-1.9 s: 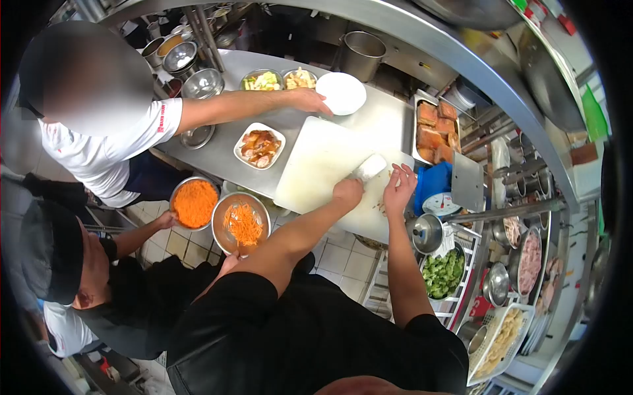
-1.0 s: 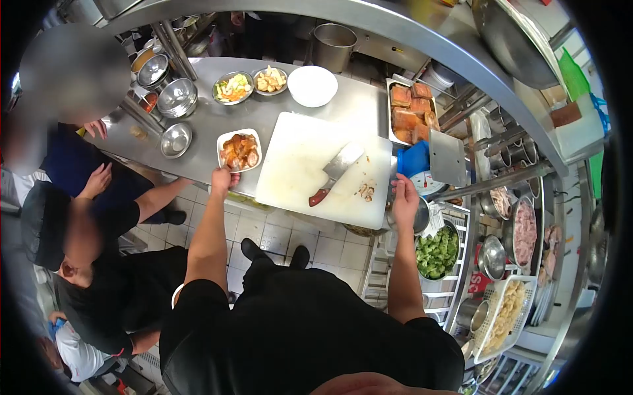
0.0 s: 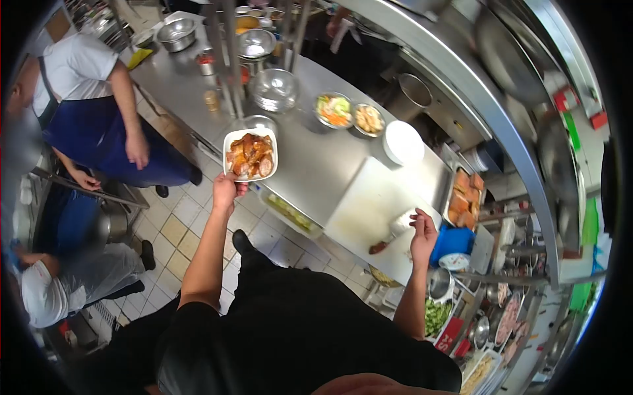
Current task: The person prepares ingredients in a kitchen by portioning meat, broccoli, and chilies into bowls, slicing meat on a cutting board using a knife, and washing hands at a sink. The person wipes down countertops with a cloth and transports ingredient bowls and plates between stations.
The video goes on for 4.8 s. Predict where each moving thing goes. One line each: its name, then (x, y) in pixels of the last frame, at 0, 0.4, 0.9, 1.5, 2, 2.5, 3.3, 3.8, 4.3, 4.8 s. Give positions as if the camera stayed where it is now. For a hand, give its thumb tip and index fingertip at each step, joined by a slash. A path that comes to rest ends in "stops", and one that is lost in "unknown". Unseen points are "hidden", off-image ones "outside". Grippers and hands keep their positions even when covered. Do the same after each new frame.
white square dish of roast meat: (250, 155) (164, 87) (148, 39) (104, 50) (77, 58) (62, 45) (74, 7) (79, 7) (87, 8) outside
yellow cloth: (139, 56) (139, 56) (139, 56) (139, 56) (139, 56) (112, 56) (128, 41) (111, 36) (96, 32) (82, 64)
left hand: (234, 174)/(239, 174) (169, 114)/(174, 114) (156, 61)/(160, 61) (111, 71)/(114, 71) (83, 80)/(85, 80) (64, 65)/(66, 64) (79, 19)/(81, 18) (82, 18)/(84, 18) (85, 20)/(87, 20) (104, 9)/(106, 9)
right hand: (422, 217)/(416, 211) (315, 146)/(316, 144) (296, 106)/(299, 102) (169, 93)/(189, 100) (110, 51)/(116, 44) (92, 45)/(97, 41) (116, 24)/(112, 30) (113, 14)/(110, 20) (99, 17)/(98, 23) (81, 42)/(83, 42)

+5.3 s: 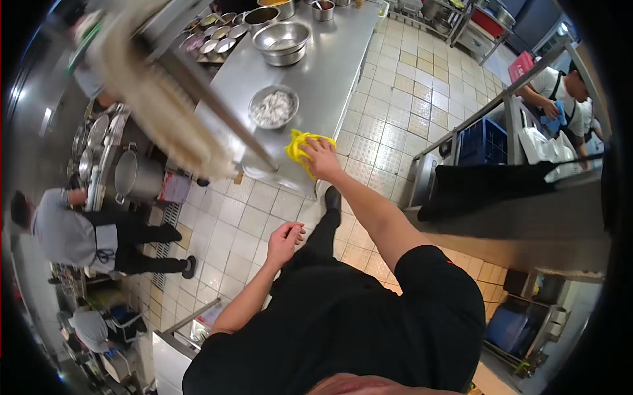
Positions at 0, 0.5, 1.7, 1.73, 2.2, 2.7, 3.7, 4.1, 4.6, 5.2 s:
yellow cloth: (308, 149) (339, 48) (352, 15) stops
left hand: (297, 227)/(302, 227) (274, 104)/(281, 107) outside outside outside outside outside outside stops
right hand: (304, 160)/(302, 146) (340, 42)/(339, 36) (478, 41)/(477, 43) (480, 42)/(479, 45) (465, 6)/(465, 9) outside outside outside outside outside

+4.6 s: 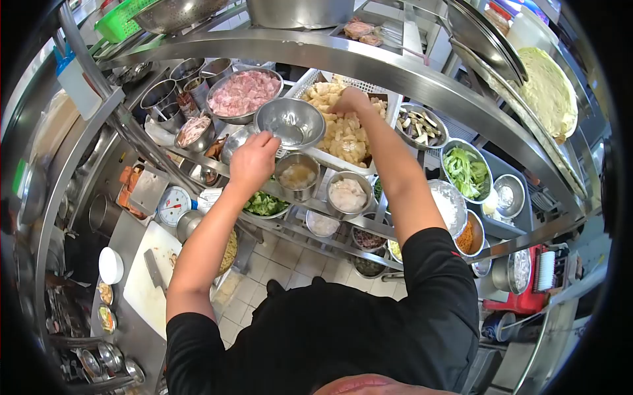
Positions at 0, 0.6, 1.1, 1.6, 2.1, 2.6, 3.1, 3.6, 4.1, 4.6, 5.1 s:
small steel bowl: (290, 124) (279, 122) (241, 142) (241, 142) (235, 161) (263, 129) (256, 135) (238, 152) (248, 150) (252, 141) (257, 124)
white plastic basket of fried pieces: (344, 118) (344, 118) (344, 118) (344, 118) (332, 116) (314, 112) (314, 112) (314, 112) (314, 112) (314, 112) (318, 116)
left hand: (273, 148)/(276, 145) (254, 149)/(258, 140) (217, 174)/(218, 166) (216, 175)/(217, 166) (209, 194)/(211, 183) (238, 153)/(241, 146) (230, 164)/(232, 157) (212, 182)/(212, 174) (224, 180)/(224, 172) (226, 172)/(227, 162) (234, 149)/(237, 142)
right hand: (329, 109)/(344, 101) (320, 94)/(330, 87) (321, 101)/(327, 92) (311, 104)/(320, 94) (336, 74)/(336, 75) (296, 87)/(300, 84) (311, 110)/(316, 105) (310, 111)/(319, 108) (312, 120)/(314, 112) (312, 132)/(307, 117) (305, 90)/(304, 78)

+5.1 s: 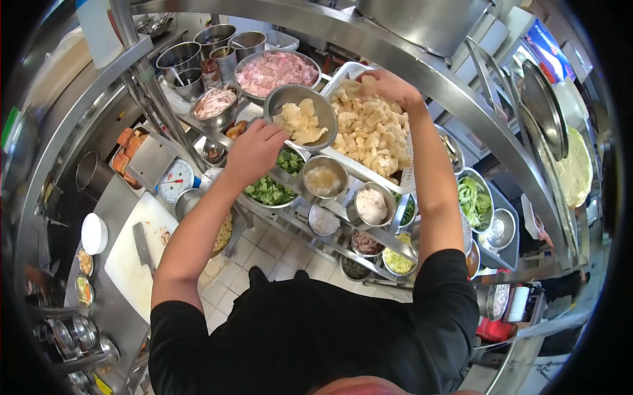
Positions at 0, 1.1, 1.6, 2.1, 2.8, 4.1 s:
small steel bowl: (300, 118) (139, 168) (136, 163) (145, 161) (149, 158) (167, 189)
white plastic basket of fried pieces: (368, 126) (348, 122) (368, 125) stops
left hand: (279, 143)/(286, 136) (136, 200)/(135, 195) (137, 188)/(135, 183) (123, 183)/(127, 186) (137, 173)/(141, 178) (141, 203)/(144, 203)
right hand: (359, 96)/(357, 82) (332, 161)/(341, 155) (351, 140)/(347, 122) (364, 147)/(366, 127) (353, 144)/(340, 128) (204, 150)/(204, 120)

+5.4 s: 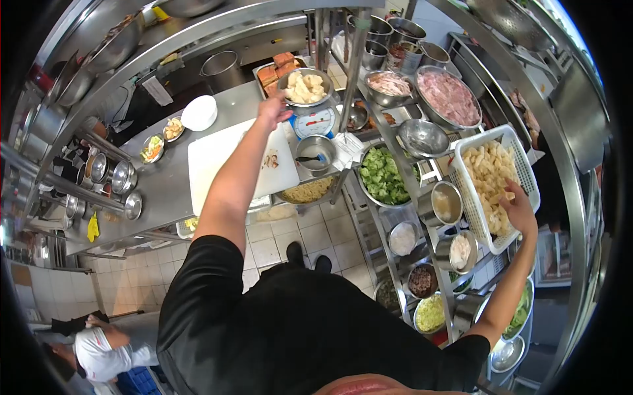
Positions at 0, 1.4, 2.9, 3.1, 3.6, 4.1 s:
small steel bowl: (305, 88) (66, 238) hidden hidden hidden hidden
small steel bowl: hidden hidden (430, 362) (430, 362) (440, 358) (410, 373)
left hand: (283, 93)/(285, 101) (68, 245)/(69, 245) (184, 263)/(182, 264) (236, 280)/(234, 276) (434, 364)/(431, 361) (405, 381)/(404, 380)
right hand: (502, 199)/(508, 178) (202, 240)/(209, 243) (262, 370)/(263, 371) (297, 368)/(298, 366) outside/(378, 394) (442, 376)/(453, 368)

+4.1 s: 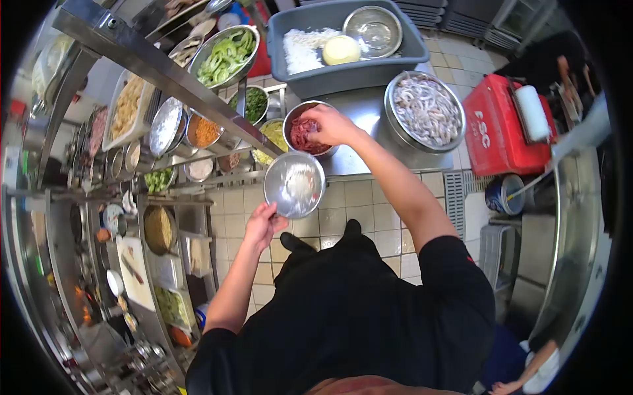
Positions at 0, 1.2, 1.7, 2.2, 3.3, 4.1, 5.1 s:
small steel bowl: (294, 185) (310, 192) (276, 195) (149, 250) (90, 215) stops
left hand: (274, 204)/(276, 205) (296, 213)/(295, 217) (268, 225)/(266, 228) (148, 270)/(150, 271) (90, 227)/(95, 226) (88, 236)/(92, 235) (86, 229)/(93, 228)
right hand: (315, 136)/(306, 116) (308, 141)/(304, 130) (290, 136)/(296, 128) (319, 124)/(326, 120) (320, 100)/(323, 103) (164, 181)/(164, 180) (146, 219)/(148, 221)

